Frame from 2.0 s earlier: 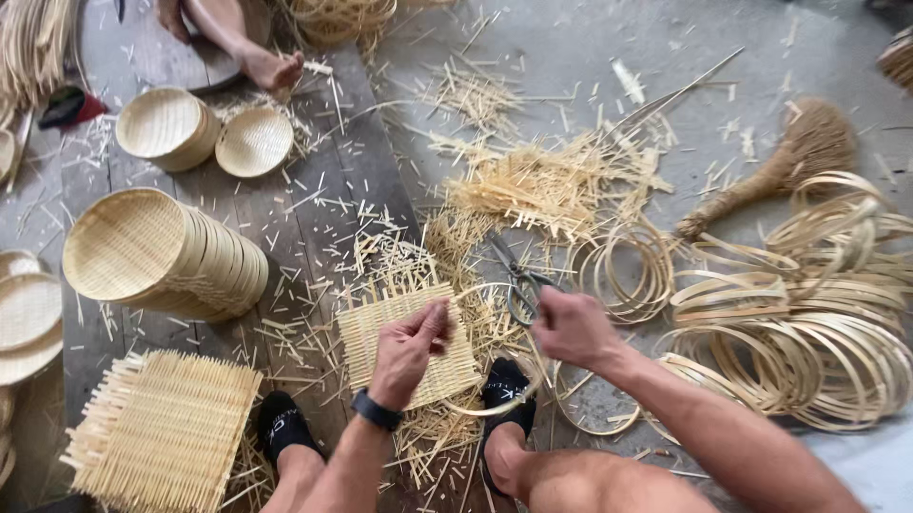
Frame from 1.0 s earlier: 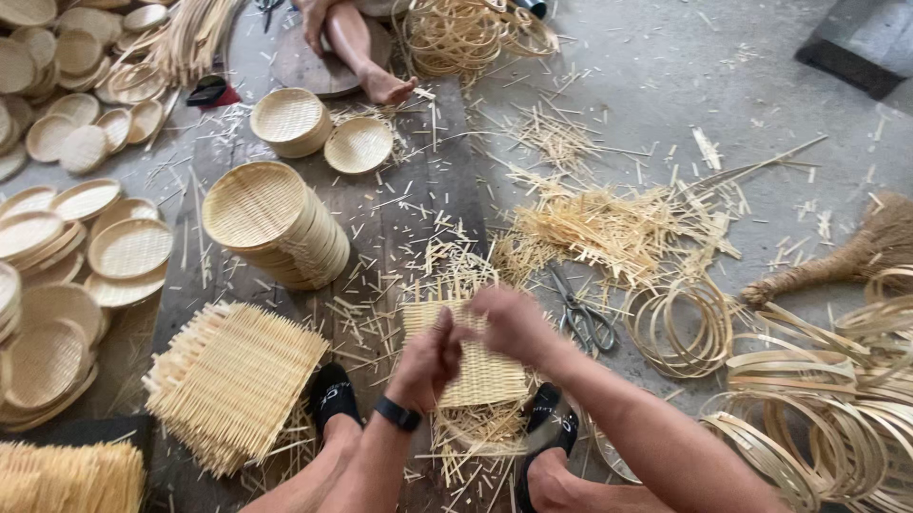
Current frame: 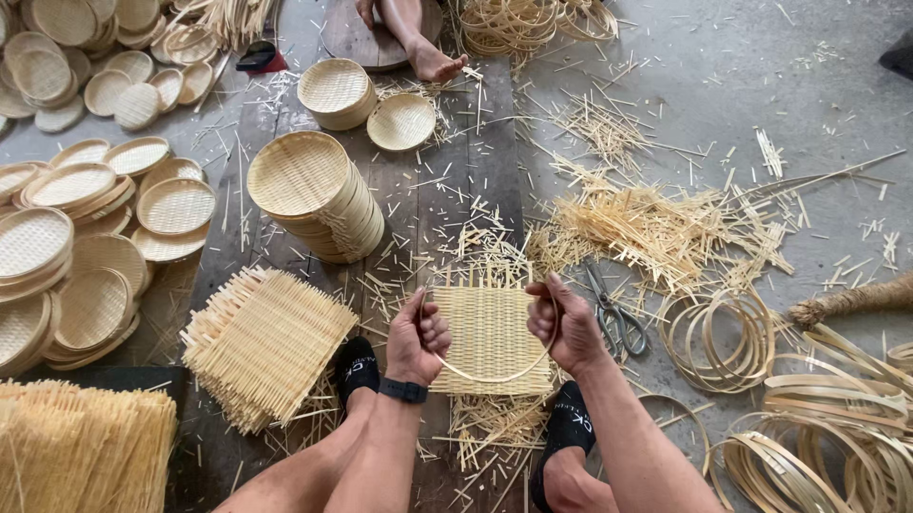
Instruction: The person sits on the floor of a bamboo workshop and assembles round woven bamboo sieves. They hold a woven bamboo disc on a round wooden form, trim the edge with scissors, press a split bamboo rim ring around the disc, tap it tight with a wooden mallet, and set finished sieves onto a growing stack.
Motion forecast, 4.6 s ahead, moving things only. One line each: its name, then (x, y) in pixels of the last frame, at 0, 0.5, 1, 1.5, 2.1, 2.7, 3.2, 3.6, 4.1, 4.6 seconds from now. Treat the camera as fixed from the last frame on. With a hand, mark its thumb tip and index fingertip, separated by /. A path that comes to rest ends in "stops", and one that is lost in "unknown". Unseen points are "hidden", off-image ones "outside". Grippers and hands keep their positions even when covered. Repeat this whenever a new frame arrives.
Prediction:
woven bamboo mat: (489, 339) (489, 339) (489, 339) (489, 339) (489, 339) (499, 327) (503, 318) (494, 330) (502, 327) (491, 340)
bamboo rim ring: (489, 328) (487, 311) (488, 345) (489, 346) (489, 345) (499, 345) (501, 344) (494, 357) (498, 336) hidden
left hand: (415, 288)/(426, 309) (423, 293)/(432, 297) (444, 341)/(437, 331) (445, 344)/(437, 338) (447, 338)/(437, 335) (484, 307)/(484, 298) (491, 302)/(491, 300) (490, 307)/(488, 312) (496, 318)/(496, 290) (472, 405)/(467, 396)
right hand: (554, 276)/(533, 296) (548, 295)/(545, 293) (534, 341)/(539, 335) (535, 342)/(539, 339) (534, 341)/(539, 338) (487, 381)/(490, 338) (484, 374)/(481, 334) (508, 313)/(507, 323) (637, 296)/(648, 308) (608, 351)/(625, 331)

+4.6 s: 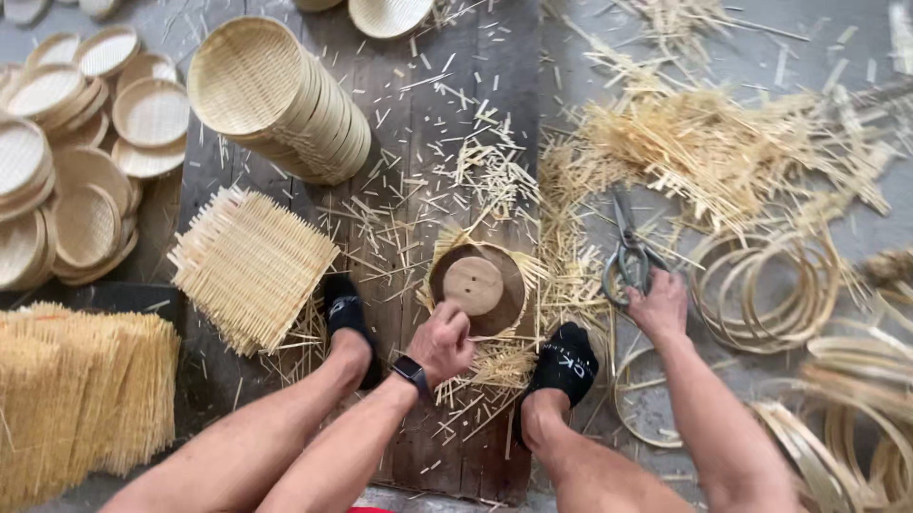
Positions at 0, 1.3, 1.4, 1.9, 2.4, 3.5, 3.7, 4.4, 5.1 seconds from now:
metal scissors: (629, 254) (560, 281) (569, 284) (575, 286) (571, 281) (567, 281) (561, 277) (567, 283) (556, 279)
woven bamboo mat: (482, 282) (497, 296) (496, 296) (490, 291) (490, 290) (487, 294) (486, 294) (490, 299) (492, 305)
round wooden form: (476, 288) (499, 295) (497, 295) (491, 291) (491, 290) (493, 296) (492, 296) (494, 300) (496, 305)
left hand: (466, 340)/(462, 331) (518, 322)/(487, 258) (511, 327)/(491, 261) (509, 322)/(481, 252) (516, 314)/(486, 254) (493, 337)/(506, 275) (490, 340)/(511, 281) (496, 335)/(510, 279) (508, 332)/(513, 278)
right hand: (627, 289)/(651, 268) (573, 291)/(599, 282) (579, 293)/(603, 291) (593, 293)/(609, 292) (591, 289)/(608, 280) (598, 288)/(604, 289) (582, 294)/(602, 282) (590, 290)/(606, 290) (570, 298)/(598, 285)

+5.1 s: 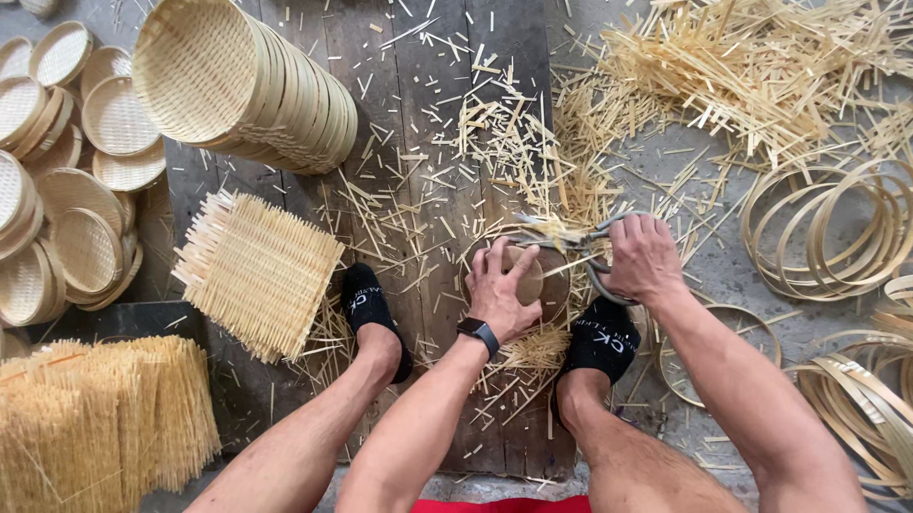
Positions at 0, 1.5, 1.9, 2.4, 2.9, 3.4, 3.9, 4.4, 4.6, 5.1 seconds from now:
metal scissors: (585, 245) (665, 211) (669, 223) stops
woven bamboo mat: (516, 279) (520, 274) (521, 279) (522, 281) (524, 266) (521, 268) (507, 243) (536, 246) (513, 260) (448, 224)
bamboo rim ring: hidden hidden (522, 279) (523, 281) (526, 265) (522, 267) (509, 241) (537, 243) (515, 258) (451, 222)
round wooden form: (521, 281) (519, 279) (520, 284) (521, 284) (519, 265) (518, 269) (528, 272) (551, 270) (550, 276) (539, 243)
left hand: (537, 307)/(537, 249) (507, 233)/(486, 214) (516, 226)/(507, 225) (482, 266)/(476, 263) (496, 289)/(496, 286) (508, 314)/(489, 301) (484, 290)/(485, 261) (533, 251)/(532, 241) (497, 238)/(506, 229) (390, 244)/(405, 229)
right hand: (601, 260)/(631, 242) (633, 259)/(665, 244) (561, 260)/(564, 261) (574, 276)/(575, 275) (572, 278)/(567, 288) (568, 294)/(572, 283) (557, 269)/(572, 248) (538, 284)/(564, 243) (571, 281)/(571, 250) (586, 257)/(571, 252)

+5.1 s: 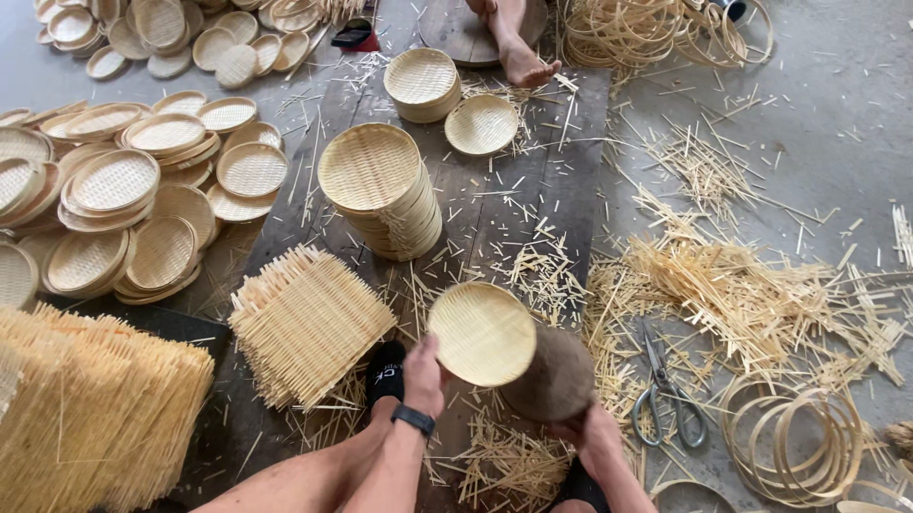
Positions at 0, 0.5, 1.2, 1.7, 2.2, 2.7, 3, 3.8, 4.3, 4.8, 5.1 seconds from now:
woven bamboo mat: (482, 333) (534, 366) (413, 156) (367, 161) stops
bamboo rim ring: (482, 333) (535, 367) (413, 155) (368, 162) hidden hidden hidden hidden hidden hidden hidden
woven bamboo mat: (314, 323) (314, 323) (314, 323) (314, 323) (314, 323) (317, 317) (320, 318) (300, 256) (528, 371) stops
left hand: (428, 334)/(440, 327) (498, 396)/(473, 364) (410, 207)/(417, 215) (371, 208)/(383, 210) (372, 326)/(370, 277) (317, 344)/(331, 337) (341, 352)/(330, 328) (265, 290)/(276, 276) (506, 418)/(529, 407) (484, 366)/(479, 355) (479, 369)/(468, 351)
right hand: (584, 404)/(571, 396) (582, 436)/(579, 421) (581, 435)/(580, 425) (584, 440)/(580, 431) (581, 436)/(578, 426) (579, 432)/(576, 422) (576, 432)/(576, 421) (577, 435)/(575, 424) (590, 378)/(581, 386) (571, 394)/(576, 393) (567, 398)/(577, 400)

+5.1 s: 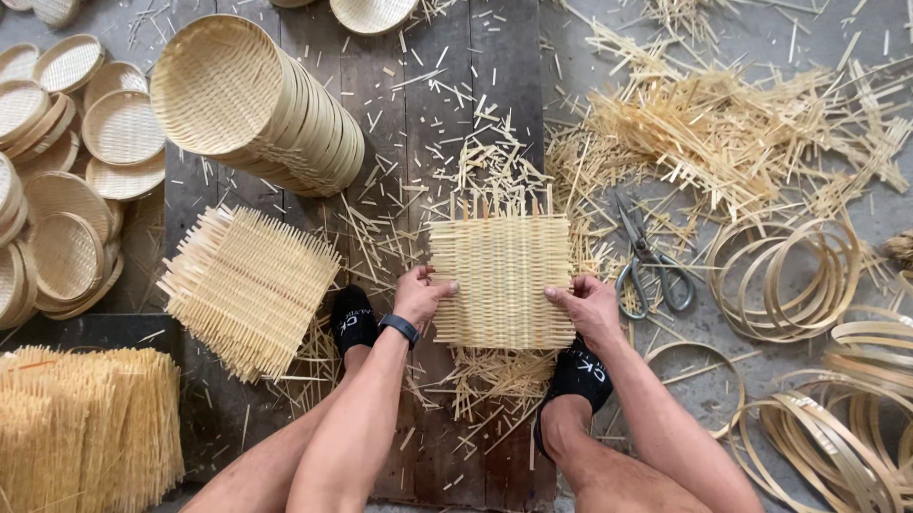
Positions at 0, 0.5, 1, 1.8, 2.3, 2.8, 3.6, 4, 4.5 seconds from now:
bamboo rim ring: hidden hidden (795, 280) (562, 331) (545, 312) (530, 295) (519, 277) (504, 278) (506, 275)
left hand: (454, 285)/(440, 268) (484, 336)/(508, 279) (483, 333)/(505, 285) (523, 244)/(522, 252) (499, 222)/(497, 290) (478, 225)/(499, 254) (440, 226)/(427, 258) (405, 216)/(406, 255) (416, 222)/(426, 249)
right hand: (549, 292)/(560, 291) (541, 291)/(554, 288) (749, 287)/(773, 283) (588, 274)/(585, 231) (528, 289)/(512, 277) (527, 241)/(526, 229) (576, 209)/(554, 235) (579, 203)/(551, 226) (579, 208)/(549, 224)

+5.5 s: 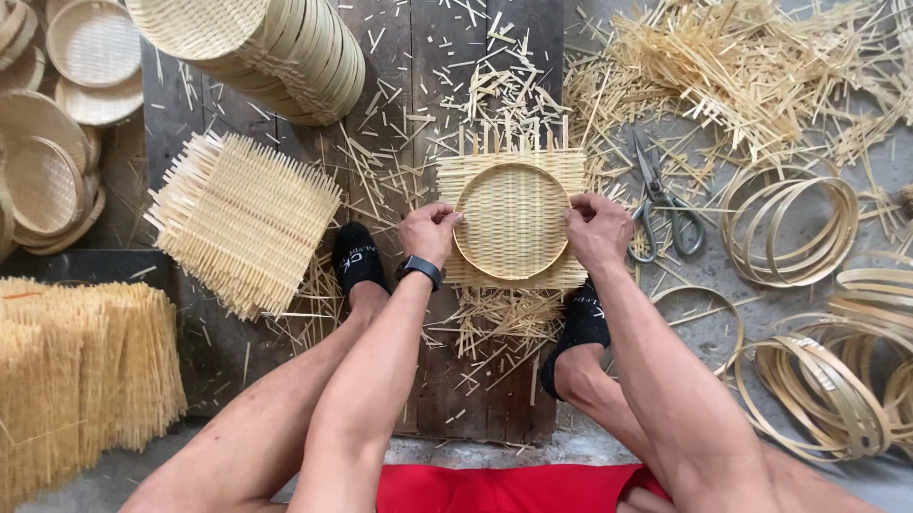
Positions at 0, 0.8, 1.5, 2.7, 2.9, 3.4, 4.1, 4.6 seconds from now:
woven bamboo mat: (511, 218) (511, 218) (511, 218) (534, 202) (525, 215) (516, 215) (525, 200) (512, 218)
bamboo rim ring: (512, 221) (511, 219) (512, 220) (526, 219) (519, 220) (514, 222) (522, 191) hidden
left hand: (458, 214)/(451, 208) (464, 207)/(458, 204) (470, 208)/(463, 203) (507, 169)/(495, 144) (509, 174)/(510, 166) (506, 170)/(509, 177) (533, 180)/(501, 155) (492, 255)/(497, 231)
right hand: (567, 212)/(572, 201) (561, 204)/(568, 197) (558, 209)/(564, 202) (493, 273)/(486, 225) (519, 198)/(516, 177) (532, 168)/(524, 186) (695, 250)/(704, 250) (636, 245)/(667, 222)

